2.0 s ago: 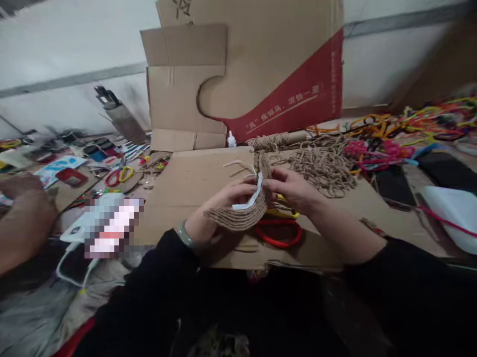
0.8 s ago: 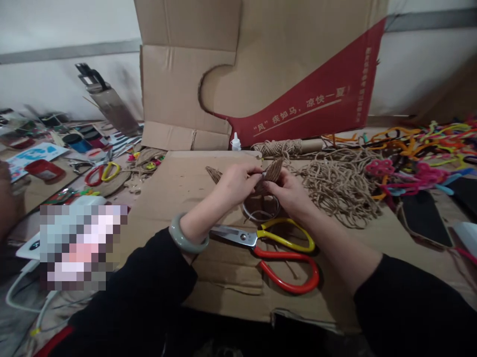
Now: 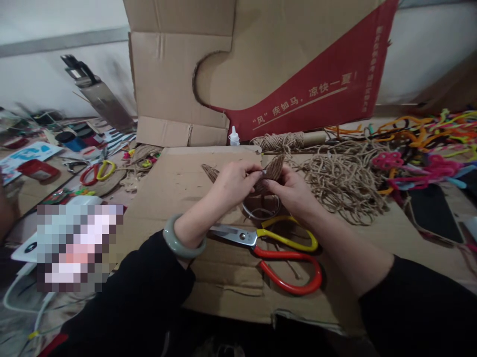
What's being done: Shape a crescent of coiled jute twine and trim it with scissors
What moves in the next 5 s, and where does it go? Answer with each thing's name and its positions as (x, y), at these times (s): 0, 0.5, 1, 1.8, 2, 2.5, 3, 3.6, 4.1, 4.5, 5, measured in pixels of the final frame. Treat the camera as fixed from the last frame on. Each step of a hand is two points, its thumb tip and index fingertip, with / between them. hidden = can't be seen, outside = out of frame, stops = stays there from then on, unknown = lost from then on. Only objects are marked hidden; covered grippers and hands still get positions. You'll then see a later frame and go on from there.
jute twine crescent with white strip: (254, 185) (253, 187) (256, 185) (253, 178) (263, 192) (264, 200) (265, 200) (264, 203) (262, 205) (262, 211) (263, 200)
left hand: (261, 173)/(267, 178) (260, 175)/(267, 178) (261, 169)/(264, 172) (256, 162)/(252, 156) (270, 171)/(268, 165) (275, 180)/(273, 174) (281, 185)/(277, 180) (283, 189)/(278, 181) (277, 187)/(277, 182) (281, 191)/(279, 189) (285, 186)/(280, 184)
right hand: (261, 181)/(263, 172) (262, 183)/(262, 173) (264, 179)/(264, 170) (272, 193)/(269, 183) (281, 177)/(280, 184) (274, 196)/(279, 204) (275, 189)/(274, 195) (277, 182)/(276, 184) (282, 177)/(281, 181) (287, 179)/(282, 172) (287, 182)/(284, 171)

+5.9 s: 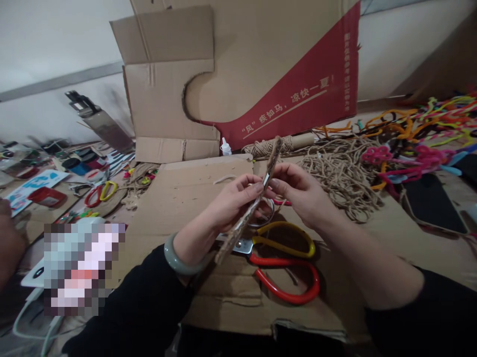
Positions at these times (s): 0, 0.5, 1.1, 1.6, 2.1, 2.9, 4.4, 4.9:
jute twine crescent with white strip: (253, 206) (249, 186) (260, 201) (265, 203) (266, 199) (269, 196) stops
left hand: (269, 184)/(264, 185) (260, 180)/(247, 173) (265, 191)/(261, 187) (265, 193)/(263, 192) (263, 188)/(260, 185) (267, 190)/(265, 188) (268, 193)/(270, 189) (267, 195)/(271, 190)
right hand: (265, 181)/(270, 177) (260, 189)/(257, 186) (269, 190)/(266, 189) (279, 193)/(274, 197) (273, 189)/(267, 185) (274, 187)/(270, 187) stops

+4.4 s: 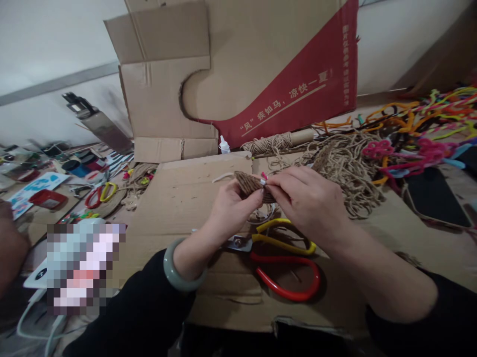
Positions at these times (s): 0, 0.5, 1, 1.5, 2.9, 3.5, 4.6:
left hand: (267, 190)/(269, 186) (266, 192)/(270, 187) (265, 194)/(269, 190) (265, 195)/(268, 192) stops

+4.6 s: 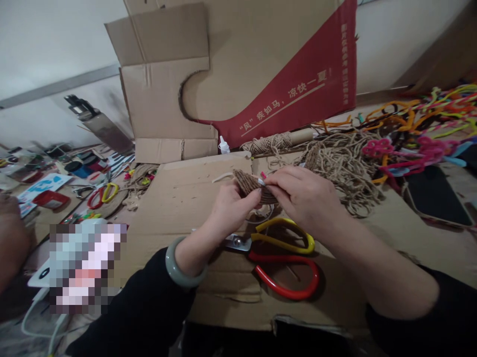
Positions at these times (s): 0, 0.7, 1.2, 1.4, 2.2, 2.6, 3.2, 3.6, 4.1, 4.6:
jute twine crescent with white strip: (268, 195) (268, 196) (268, 196) (269, 197) (270, 198) (271, 201) (275, 205) (270, 199) stops
left hand: (263, 190)/(265, 194) (264, 192)/(268, 195) (264, 193)/(269, 196) (264, 195)/(270, 196) (268, 197)/(269, 199) (264, 200)/(268, 201) (267, 203)/(269, 204) (263, 197)/(265, 201) (261, 186)/(263, 189) (263, 191)/(269, 188)

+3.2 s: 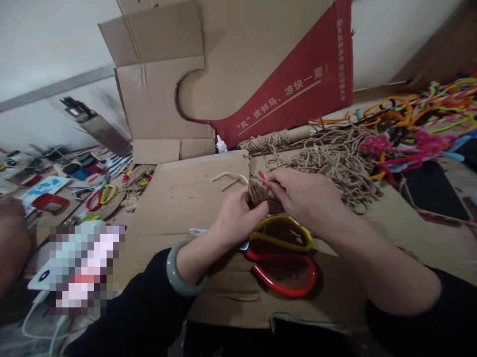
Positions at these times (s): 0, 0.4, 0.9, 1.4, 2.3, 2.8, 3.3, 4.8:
jute twine crescent with white strip: (272, 203) (267, 197) (265, 193) (265, 194) (266, 195) (266, 197) (268, 162) (264, 179)
left hand: (264, 201)/(267, 202) (260, 195)/(262, 199) (258, 185)/(260, 187) (260, 189)/(267, 186) (262, 191)/(263, 196) (263, 194)/(266, 193) (243, 171)/(239, 166) (259, 192)/(259, 197)
right hand: (271, 182)/(271, 186) (271, 182)/(266, 184) (270, 181)/(266, 183) (267, 183)/(266, 184) (269, 183)/(266, 185) (269, 182)/(267, 185) (262, 175)/(272, 190) (262, 182)/(261, 185)

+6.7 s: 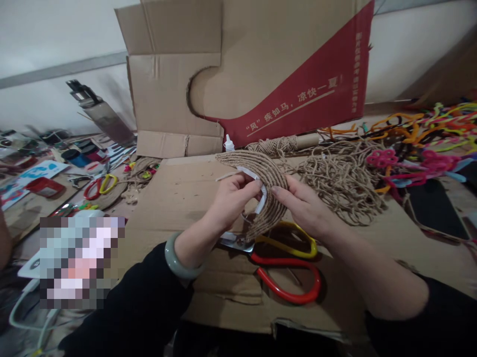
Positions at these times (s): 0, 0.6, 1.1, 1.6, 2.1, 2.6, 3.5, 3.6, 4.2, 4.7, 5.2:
jute twine crescent with white strip: (274, 181) (277, 195) (279, 197) stops
left hand: (264, 181)/(260, 187) (262, 185)/(262, 193) (263, 182)/(262, 184) (260, 178)/(257, 184) (254, 173)/(253, 178) (255, 175)/(254, 176) (246, 163)/(251, 173) (245, 161)/(252, 173) (251, 165)/(250, 175) (233, 156)/(244, 169) (270, 186)/(267, 191)

